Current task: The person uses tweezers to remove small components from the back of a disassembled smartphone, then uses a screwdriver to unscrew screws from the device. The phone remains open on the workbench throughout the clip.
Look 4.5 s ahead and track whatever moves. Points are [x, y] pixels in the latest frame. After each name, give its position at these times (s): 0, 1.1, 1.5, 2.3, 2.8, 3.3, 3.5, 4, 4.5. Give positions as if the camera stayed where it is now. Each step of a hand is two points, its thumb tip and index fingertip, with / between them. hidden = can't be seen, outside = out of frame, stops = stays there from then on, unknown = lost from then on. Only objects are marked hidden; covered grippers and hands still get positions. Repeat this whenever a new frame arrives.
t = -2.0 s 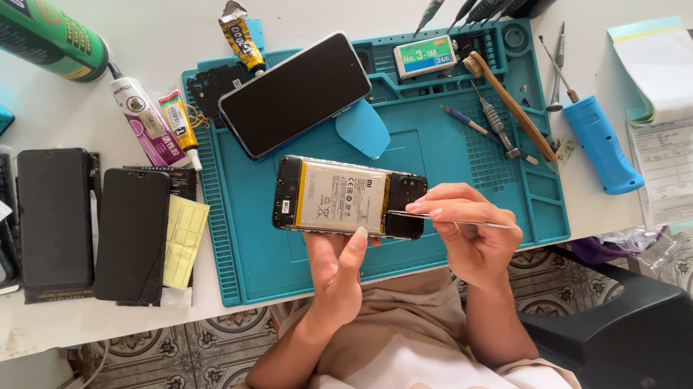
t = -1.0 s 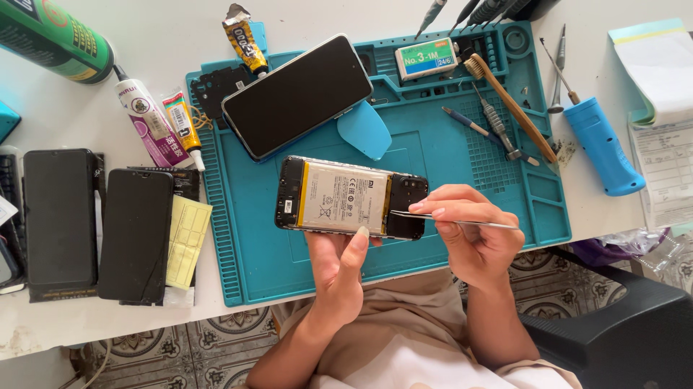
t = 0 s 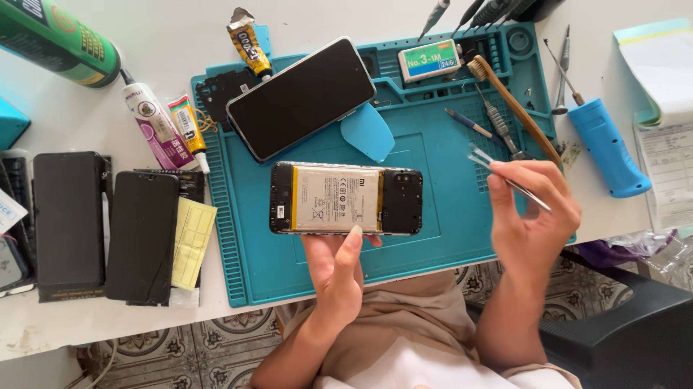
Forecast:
opened smartphone with exposed battery: [345, 199] [368, 193] [364, 196] [367, 202] [362, 201] stops
metal tweezers: [510, 180] [491, 214] stops
dark gray precision screwdriver: [499, 123] [499, 123] [499, 123] [524, 128] [492, 184] [476, 146] [447, 149] [435, 147] [427, 147]
left hand: [355, 233]/[332, 198] [323, 213]/[303, 170] [244, 249]/[238, 191] [401, 211]/[412, 142] [395, 211]/[406, 147] [401, 123]/[391, 112] [403, 126]/[389, 119] [413, 130]/[393, 123] [416, 127]/[398, 119]
right hand: [491, 170]/[499, 162] [399, 214]/[406, 152] [387, 220]/[397, 147] [533, 122]/[544, 123] [469, 168]/[489, 154] [462, 139]/[502, 117] [440, 135]/[475, 115] [433, 137]/[464, 120] [414, 150]/[443, 125]

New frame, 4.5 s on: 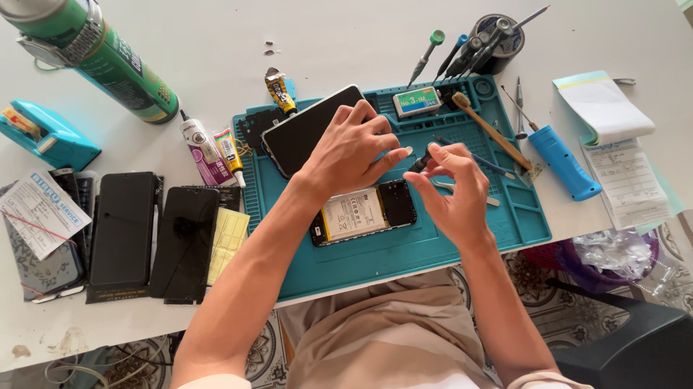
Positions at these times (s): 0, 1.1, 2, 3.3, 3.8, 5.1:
dark gray precision screwdriver: [419, 165] [423, 165] [410, 171] [394, 159] [385, 170] [409, 168]
left hand: [409, 156]/[393, 153] [398, 158]/[394, 145] [392, 167]/[393, 144] [387, 161]/[395, 140] [381, 158]/[393, 141] [394, 157]/[392, 136]
right hand: [408, 175]/[431, 152] [428, 165]/[438, 153] [407, 180]/[431, 162] [390, 166]/[403, 134] [386, 176]/[389, 156] [405, 174]/[428, 147]

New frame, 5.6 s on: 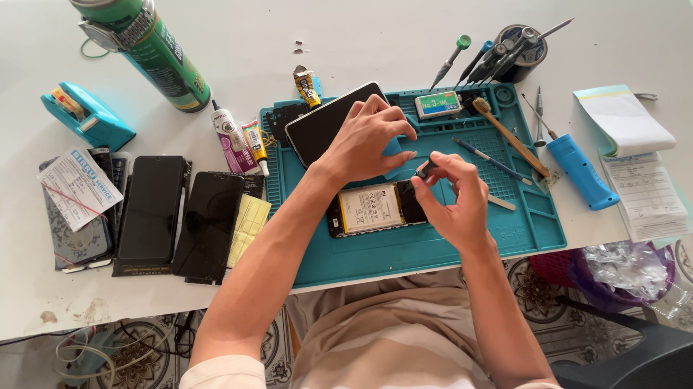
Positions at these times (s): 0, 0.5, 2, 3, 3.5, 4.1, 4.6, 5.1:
dark gray precision screwdriver: [423, 172] [418, 179] [411, 180] [430, 171] [430, 172] [435, 168] stops
right hand: [414, 181]/[434, 156] [414, 193]/[428, 169] [403, 196]/[417, 163] [424, 182]/[443, 151] [425, 181]/[442, 151] [428, 178]/[448, 144] [433, 175]/[458, 140] [431, 177]/[455, 141]

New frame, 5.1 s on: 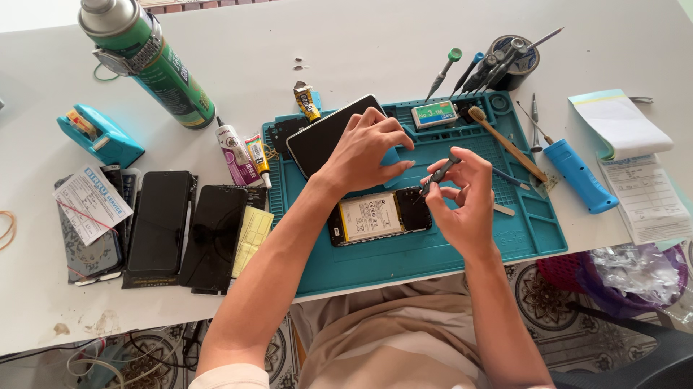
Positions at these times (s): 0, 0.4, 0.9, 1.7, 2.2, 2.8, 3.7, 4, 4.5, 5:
dark gray precision screwdriver: [439, 175] [425, 192] [423, 190] [433, 192] [444, 186] [443, 183] [448, 181] [448, 181] [442, 182] [434, 189]
right hand: [431, 184]/[454, 149] [419, 201]/[431, 181] [416, 199]/[427, 173] [423, 198]/[442, 178] [436, 189]/[460, 167] [436, 189]/[456, 161] [440, 184]/[468, 153] [442, 183]/[468, 153] [438, 188]/[456, 159] [431, 194]/[443, 167]

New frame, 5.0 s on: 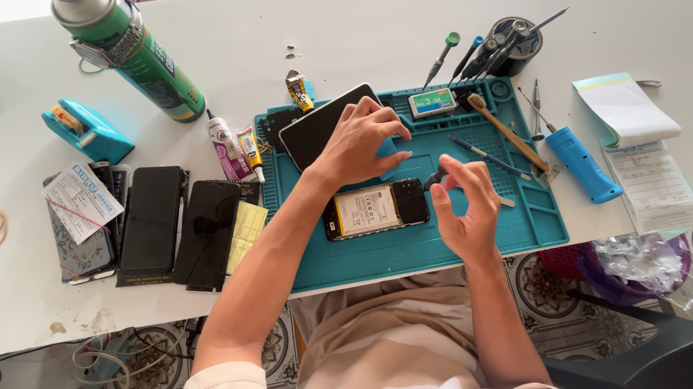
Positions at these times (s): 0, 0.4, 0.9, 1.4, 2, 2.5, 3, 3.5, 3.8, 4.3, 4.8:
dark gray precision screwdriver: [434, 179] [436, 180] [437, 180] [436, 180] [436, 182] [438, 182] [443, 178] [423, 200] [420, 200] [416, 210] [416, 214]
right hand: [431, 185]/[443, 157] [436, 187]/[449, 158] [432, 190]/[448, 156] [435, 188]/[447, 160] [425, 189]/[442, 167] [425, 188]/[446, 166] [432, 186]/[454, 159] [416, 208]/[435, 182] [411, 210]/[430, 181] [409, 224]/[423, 201] [410, 228]/[429, 206]

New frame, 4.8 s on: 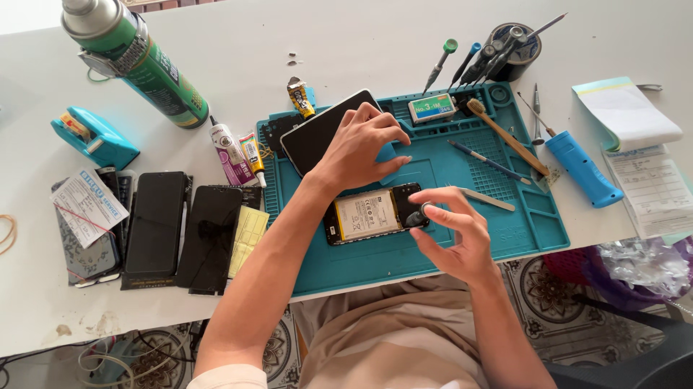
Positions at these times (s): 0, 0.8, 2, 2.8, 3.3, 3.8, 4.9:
dark gray precision screwdriver: [417, 218] [418, 217] [422, 207] [479, 189] [450, 209] stops
right hand: [411, 233]/[429, 210] [416, 228]/[432, 201] [416, 220]/[433, 192] [469, 193]/[511, 169] [445, 216]/[470, 194] [441, 217]/[466, 195] [450, 214]/[468, 191]

